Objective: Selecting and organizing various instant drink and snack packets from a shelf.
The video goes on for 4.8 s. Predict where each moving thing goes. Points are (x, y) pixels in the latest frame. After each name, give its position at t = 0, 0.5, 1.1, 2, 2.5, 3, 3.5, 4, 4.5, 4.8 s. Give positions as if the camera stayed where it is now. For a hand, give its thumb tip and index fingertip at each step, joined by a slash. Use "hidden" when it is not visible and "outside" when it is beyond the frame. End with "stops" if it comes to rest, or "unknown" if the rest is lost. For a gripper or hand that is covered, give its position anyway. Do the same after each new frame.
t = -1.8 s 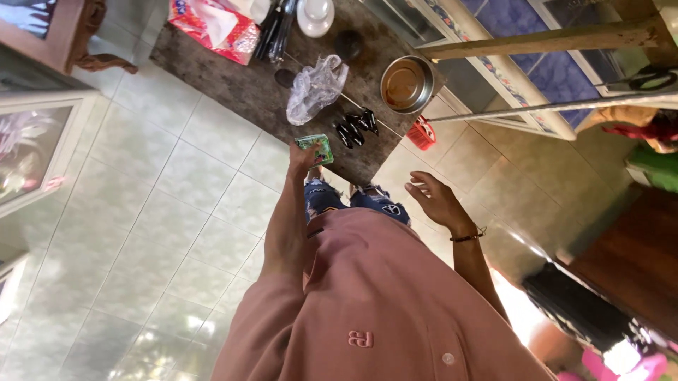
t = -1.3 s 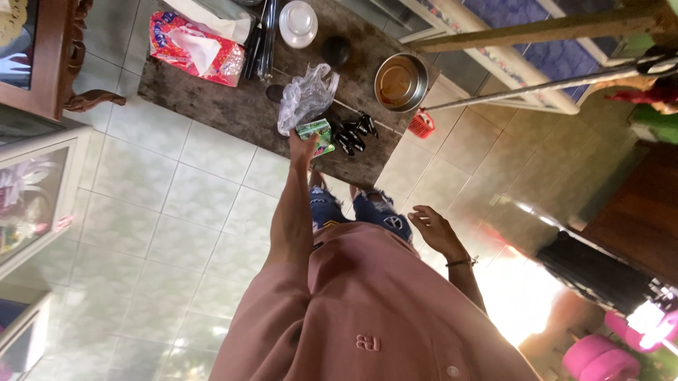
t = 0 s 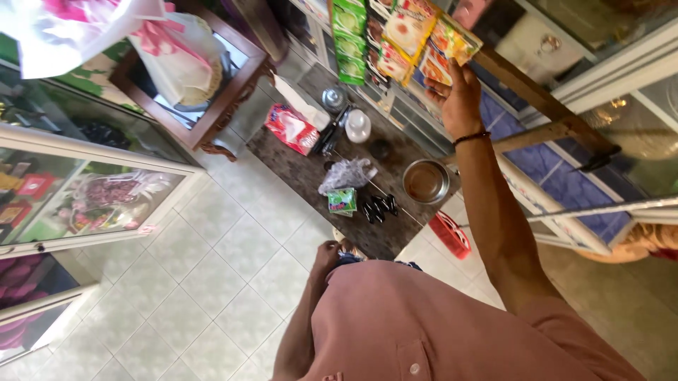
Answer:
yellow-orange drink sachet strip: (449, 53) (464, 58) (380, 192) (411, 181) (395, 185) (380, 194) (387, 175) (407, 166) (386, 174) (376, 171)
left hand: (343, 239)/(341, 238) (352, 212)/(352, 209) (362, 174)/(379, 175) (378, 169)/(373, 145) (392, 182)/(394, 164) (355, 162)/(379, 165) (373, 185)/(376, 157) (376, 190)/(382, 186) (352, 164)/(386, 174) (366, 181)/(370, 164)
right hand: (454, 59)/(444, 58) (491, 49)/(473, 50) (398, 218)/(391, 200) (429, 174)/(432, 179) (399, 187)/(410, 167) (384, 197)/(376, 179) (379, 198)/(380, 175) (404, 176)/(405, 157) (390, 185)/(381, 170) (405, 170)/(406, 146)

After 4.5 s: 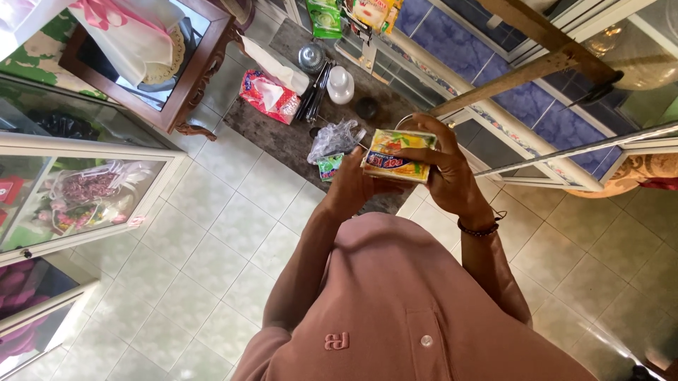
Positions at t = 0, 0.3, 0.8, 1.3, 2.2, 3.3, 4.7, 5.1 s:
yellow-orange drink sachet strip: (399, 156) (383, 143) (404, 134) (391, 156) (423, 183) stops
Good Day cappuccino sachet strip: (374, 13) (374, 13) (374, 13) (374, 13) (374, 13) outside (460, 73) (441, 92)
left hand: (360, 148)/(398, 154) (375, 163)/(376, 143) (365, 187)/(357, 173) (332, 197)/(330, 192) (359, 62)/(349, 47) outside (420, 114)/(409, 62) (398, 124)/(394, 84)
right hand: (405, 168)/(396, 153) (419, 148)/(418, 120) (409, 168)/(411, 163) (390, 194)/(392, 186) (423, 196)/(420, 198) (427, 197)/(428, 198) (442, 101)/(446, 81) (472, 82)/(468, 98)

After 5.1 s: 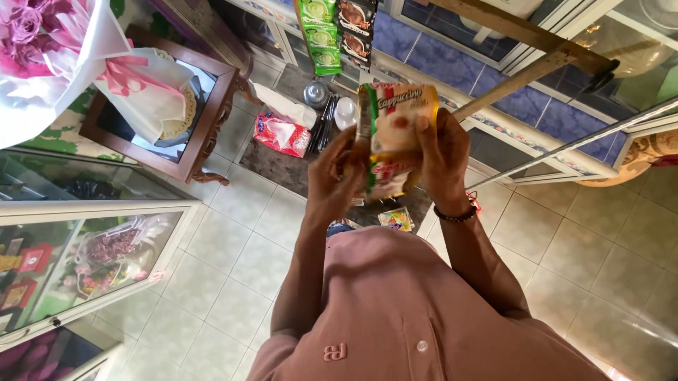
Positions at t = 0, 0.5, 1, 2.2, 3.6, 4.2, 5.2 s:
Good Day cappuccino sachet strip: (396, 132) (385, 126) (387, 106) (376, 160) (406, 155) (397, 156) (428, 210)
left hand: (364, 164)/(354, 128) (343, 135)/(335, 114) (353, 131)/(340, 101) (305, 119)/(313, 93) (380, 161)/(364, 132) (382, 148)/(384, 136) (360, 215)/(355, 207)
right hand: (424, 119)/(425, 133) (439, 154)/(428, 162) (404, 156)/(404, 149) (416, 197)/(408, 196) (406, 179)/(425, 131) (394, 166)/(403, 132) (422, 206)/(441, 204)

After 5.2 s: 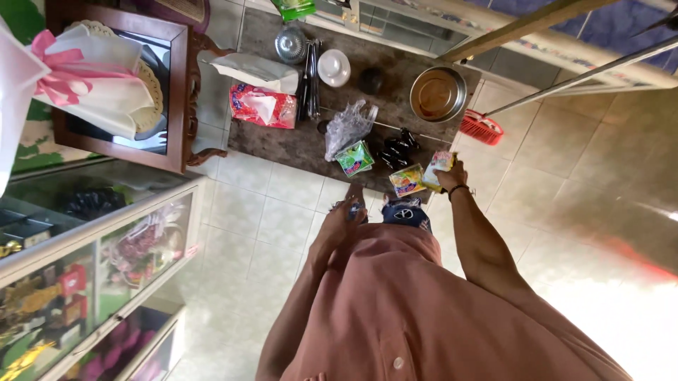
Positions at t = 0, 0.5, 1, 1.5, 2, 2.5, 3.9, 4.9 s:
Good Day cappuccino sachet strip: (439, 170) (426, 144) (417, 147) stops
dark brown Chocolatos sachet strip: outside outside outside outside outside outside (443, 132) (487, 55)
left hand: (363, 211)/(357, 199) (357, 185)/(348, 172) (338, 112)/(332, 99) outside outside outside (413, 151)/(406, 107) (352, 117)/(365, 109)
right hand: (431, 170)/(452, 162) (410, 158)/(438, 139) (415, 155)/(449, 139) (439, 155)/(450, 152) (444, 157)/(439, 160) (496, 100)/(549, 27) (516, 210)/(508, 154) (482, 122)/(548, 48)

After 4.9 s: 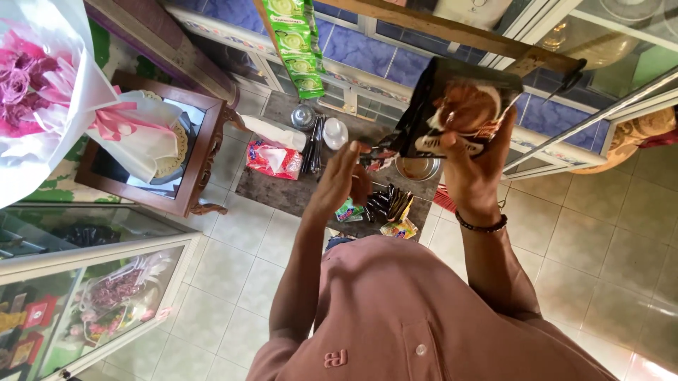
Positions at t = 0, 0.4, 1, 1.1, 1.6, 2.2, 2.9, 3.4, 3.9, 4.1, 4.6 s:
dark brown Chocolatos sachet strip: (456, 111) (405, 143) (437, 163) (449, 166) (437, 146) (444, 132) (397, 148) (412, 141) (379, 160) (371, 164) (371, 153)
left hand: (356, 141)/(366, 143) (359, 143)/(348, 117) (353, 145)/(340, 108) (374, 157)/(352, 105) (414, 178)/(402, 140) (406, 178)/(417, 182) (372, 168)/(380, 145) (370, 178)/(360, 146) (326, 250)/(323, 253) (323, 241)/(321, 243) (322, 127)/(313, 119)
right hand: (448, 132)/(486, 90) (415, 164)/(431, 117) (443, 194)/(455, 150) (449, 196)/(461, 141) (424, 181)/(444, 141) (438, 155)/(458, 128) (469, 178)/(440, 115) (409, 146)/(423, 127) (377, 176)/(386, 154) (375, 183)/(385, 150) (401, 182)/(412, 169)

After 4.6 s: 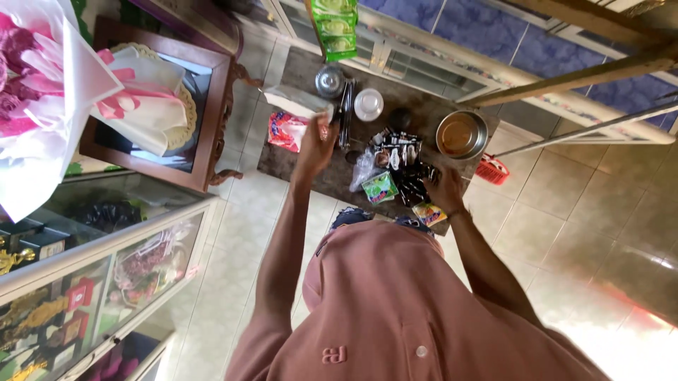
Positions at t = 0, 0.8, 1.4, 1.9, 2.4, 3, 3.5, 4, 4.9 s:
green Chocolatos sachet strip: (335, 28) outside (394, 19) (352, 344) (400, 222) (380, 229) (386, 193) (416, 192) (383, 200)
left hand: (337, 127)/(326, 115) outside (359, 26)/(318, 37) outside/(295, 376) (368, 267)/(328, 230) (358, 215)/(365, 190) (372, 218)/(361, 182) (345, 199)/(374, 187) (317, 196)/(333, 184)
right hand: (424, 180)/(436, 165) (447, 211)/(445, 212) (433, 204)/(436, 201) (400, 278)/(389, 184) (383, 247)/(377, 215) (387, 237)/(366, 225) (387, 226)/(394, 179) (413, 221)/(422, 188) (404, 263)/(410, 196)

